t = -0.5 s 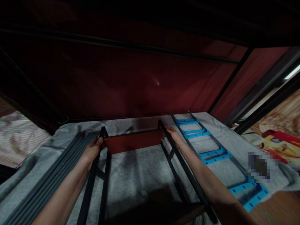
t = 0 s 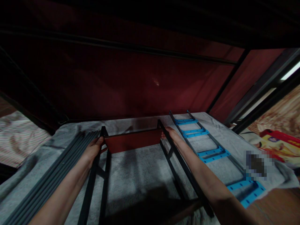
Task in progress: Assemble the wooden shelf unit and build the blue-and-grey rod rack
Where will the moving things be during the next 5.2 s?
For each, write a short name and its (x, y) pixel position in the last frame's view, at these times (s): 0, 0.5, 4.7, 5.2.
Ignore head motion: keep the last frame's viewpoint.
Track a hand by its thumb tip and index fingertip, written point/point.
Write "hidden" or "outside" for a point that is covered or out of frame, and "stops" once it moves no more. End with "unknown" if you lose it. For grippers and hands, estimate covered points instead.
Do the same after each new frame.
wooden shelf unit with black metal frame: (135, 142) (133, 125) (139, 169) (139, 169)
left hand: (104, 139)/(107, 137) (86, 120)/(85, 122) unknown

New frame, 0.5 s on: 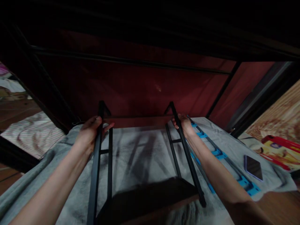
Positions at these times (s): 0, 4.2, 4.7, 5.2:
wooden shelf unit with black metal frame: (138, 124) (143, 155) (143, 155) (146, 159)

